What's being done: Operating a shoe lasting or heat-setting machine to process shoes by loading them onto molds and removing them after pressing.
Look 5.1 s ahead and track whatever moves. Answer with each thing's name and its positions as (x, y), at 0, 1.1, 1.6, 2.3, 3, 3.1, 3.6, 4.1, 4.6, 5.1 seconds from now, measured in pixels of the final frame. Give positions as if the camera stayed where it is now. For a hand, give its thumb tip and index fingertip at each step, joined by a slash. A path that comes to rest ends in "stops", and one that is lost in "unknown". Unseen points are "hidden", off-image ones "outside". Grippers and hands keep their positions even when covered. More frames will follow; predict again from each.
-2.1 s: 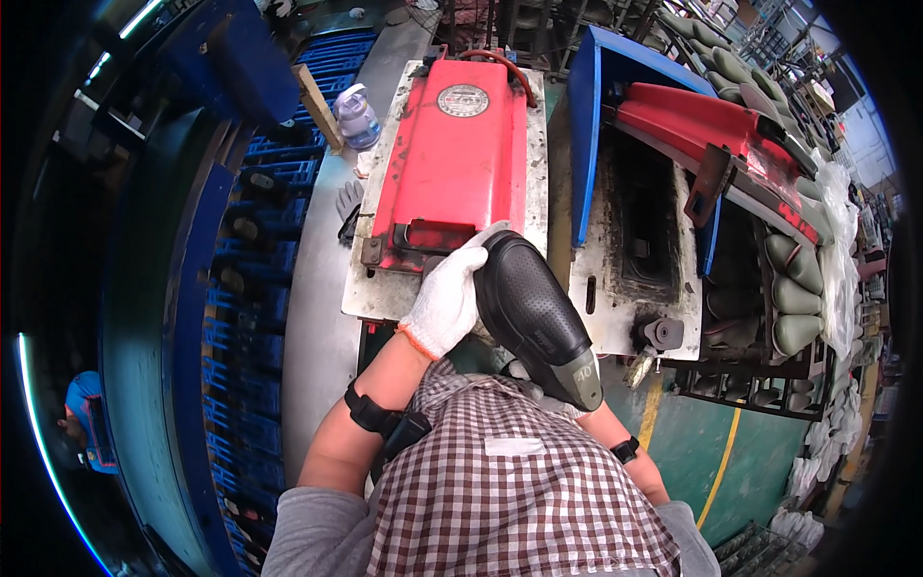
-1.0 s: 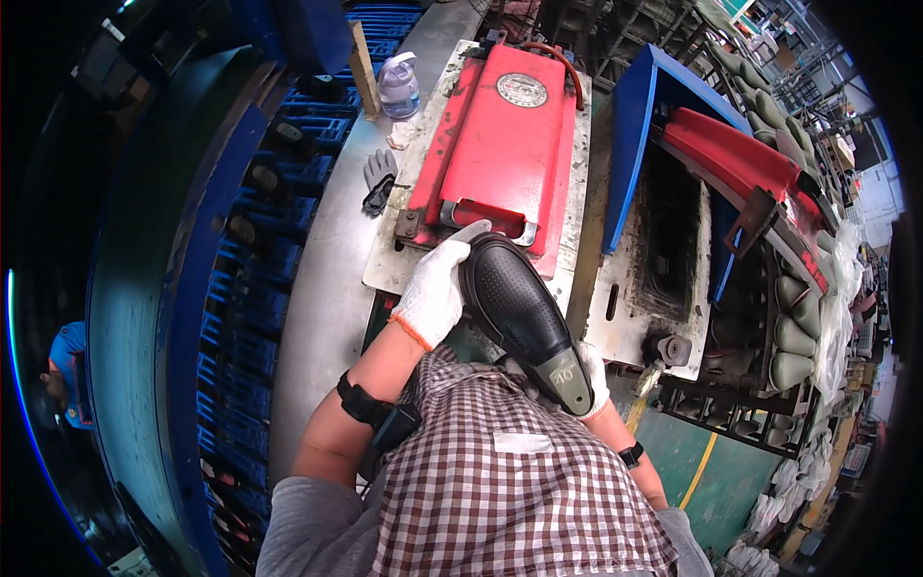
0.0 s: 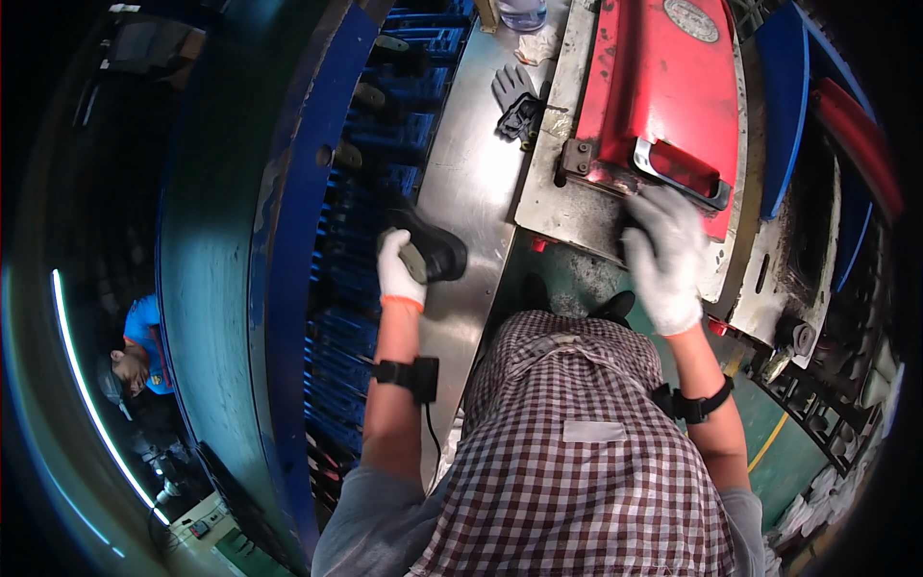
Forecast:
black leather shoe on a last: (425, 248) (345, 203) (345, 203) hidden hidden hidden hidden hidden hidden hidden
black leather shoe on a last: hidden (322, 312) (470, 255) (820, 220) (814, 234) (812, 253) hidden hidden hidden hidden
red press lid with chipped paint: (858, 144) (858, 144) (858, 144) (858, 144) (865, 201) (856, 221) (809, 196) (816, 197) (829, 211) (829, 211)
metal cam latch with taped handle: (655, 229) (655, 229) (655, 229) (655, 229) hidden hidden hidden hidden (678, 241) (625, 205)
left hand: (400, 232)/(402, 227) (301, 308)/(311, 301) (468, 332)/(480, 262) unknown
right hand: (639, 231)/(639, 200) (681, 246)/(674, 218) (616, 293)/(616, 247) (813, 232)/(830, 213) (819, 258)/(831, 249) (818, 322)/(821, 319) (763, 350)/(749, 343) (787, 351)/(783, 352) (678, 251)/(669, 250) (622, 234)/(629, 219)

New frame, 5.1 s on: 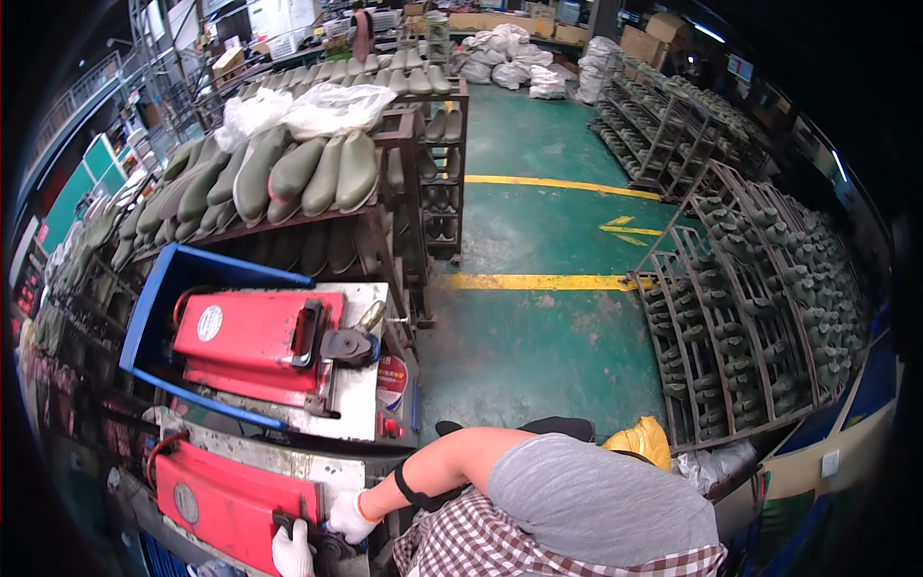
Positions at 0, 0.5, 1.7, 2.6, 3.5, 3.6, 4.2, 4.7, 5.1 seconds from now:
left hand: (300, 526)/(302, 532) (309, 510)/(309, 520) (303, 513)/(298, 515) (310, 504)/(307, 516) (309, 505)/(305, 512) stops
right hand: (353, 540)/(344, 530) (355, 528)/(350, 517) (350, 532)/(338, 522) (354, 525)/(347, 512) stops

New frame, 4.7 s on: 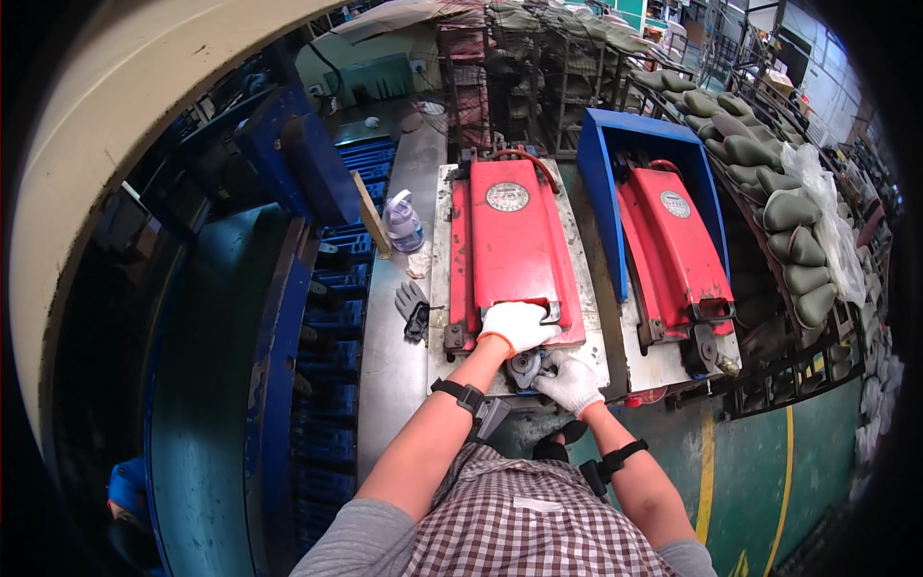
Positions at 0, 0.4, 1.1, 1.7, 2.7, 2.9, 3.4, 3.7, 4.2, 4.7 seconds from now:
red press lid with round badge: (512, 245) (512, 245) (512, 245) (512, 245) (512, 245) (512, 245) (512, 245) (512, 245) (512, 245) (530, 213)
left hand: (556, 332)/(536, 325) (556, 332)/(536, 323) (555, 331)/(536, 323) (557, 331)/(536, 324) (557, 336)/(536, 327) (557, 334)/(537, 325) (556, 331)/(537, 323) (557, 333)/(535, 325) (558, 329)/(539, 322) (533, 220)/(537, 169)
right hand: (537, 382)/(548, 369) (536, 380)/(547, 368) (535, 381)/(545, 370) (535, 381)/(547, 369) (536, 385)/(547, 372) (536, 384)/(548, 370) (536, 381)/(548, 368) (534, 380)/(548, 371) (476, 430)/(485, 434) (508, 309)/(516, 292)

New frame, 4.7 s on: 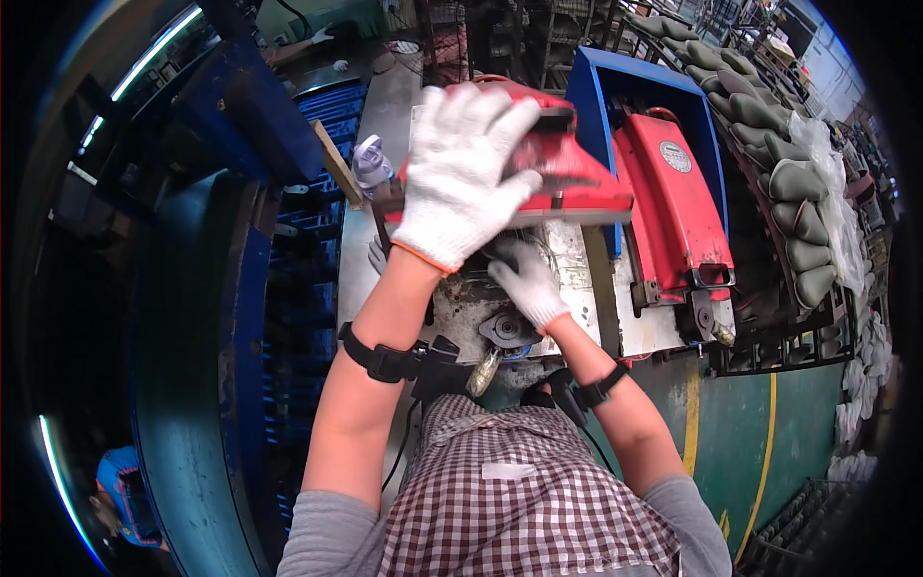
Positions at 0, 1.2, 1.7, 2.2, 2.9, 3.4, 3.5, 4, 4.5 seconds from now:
black leather shoe on a last: hidden (336, 381) (326, 380) (285, 368) (288, 355) (288, 355) (288, 355) (288, 355) hidden
black leather shoe on a last: hidden hidden hidden hidden (285, 461) (363, 408) (396, 364) (498, 217) (491, 211)
red press lid with round badge: (519, 162) (485, 199) stops
left hand: (525, 174)/(532, 114) (368, 415)/(344, 403) (380, 434)/(332, 411) (284, 377)/(279, 381) (271, 451)/(279, 453) (364, 445)/(376, 411) (393, 414)/(404, 372) (469, 286)/(428, 240) (452, 124)/(414, 55)
right hand: (493, 267)/(502, 247) (500, 322)/(495, 304) (504, 320)/(503, 309) (503, 321)/(502, 310) (513, 320)/(510, 311) (492, 334)/(489, 316) (467, 364)/(458, 320) (500, 199)/(510, 170) (468, 227)/(486, 195)

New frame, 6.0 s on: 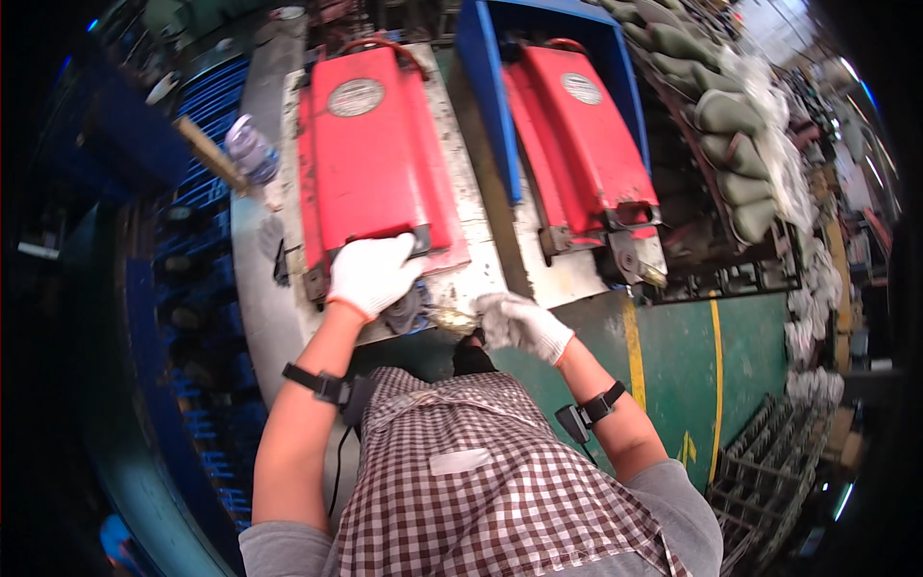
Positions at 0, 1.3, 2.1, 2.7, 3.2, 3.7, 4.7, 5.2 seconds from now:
black leather shoe on a last: hidden hidden (524, 240) (286, 330) (247, 410) (219, 398) stops
red press lid with chipped paint: (584, 141) (651, 103) (616, 42) stops
left hand: (425, 261)/(402, 258) (676, 130)/(692, 105) (423, 165)/(452, 158) (301, 370)/(323, 320) (249, 409)/(252, 406) (221, 398)/(203, 413) (232, 489)/(242, 479) (240, 491)/(249, 479)
right hand: (499, 302)/(480, 304) (578, 179)/(598, 151) (585, 268)/(530, 257) (351, 332)/(336, 298) (436, 303)/(422, 281) (439, 306)/(422, 281) (464, 288)/(451, 263) (441, 305)/(437, 275)

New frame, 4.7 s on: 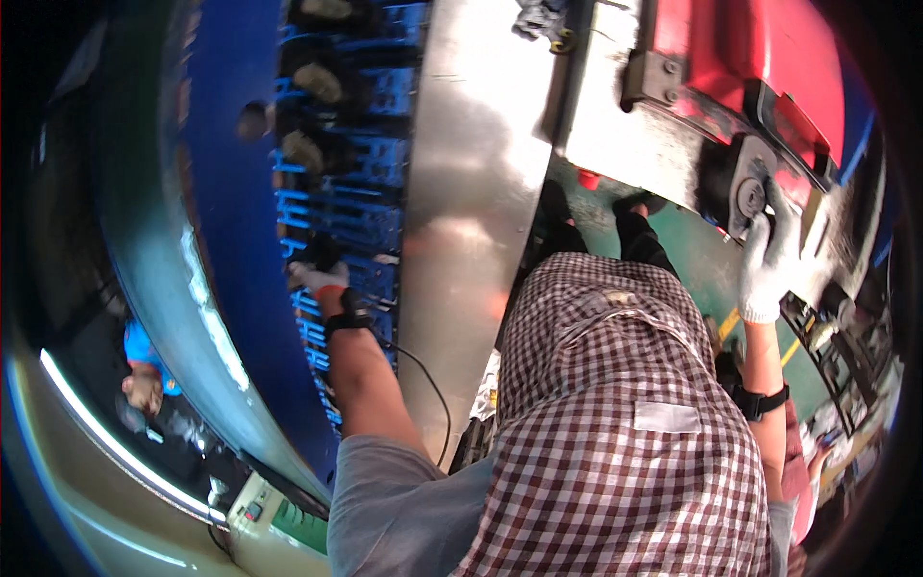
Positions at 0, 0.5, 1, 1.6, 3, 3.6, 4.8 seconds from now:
black leather shoe on a last: (320, 257) (319, 267) (730, 129) hidden hidden hidden hidden
metal cam latch with taped handle: (747, 188) (747, 188) (747, 188) (747, 188) (747, 188) (747, 188) (726, 195)
left hand: (294, 260)/(311, 248) (306, 273)/(323, 257) (706, 284)/(689, 139) unknown
right hand: (764, 218)/(773, 183) (740, 218)/(758, 182) (778, 282)/(814, 196) unknown

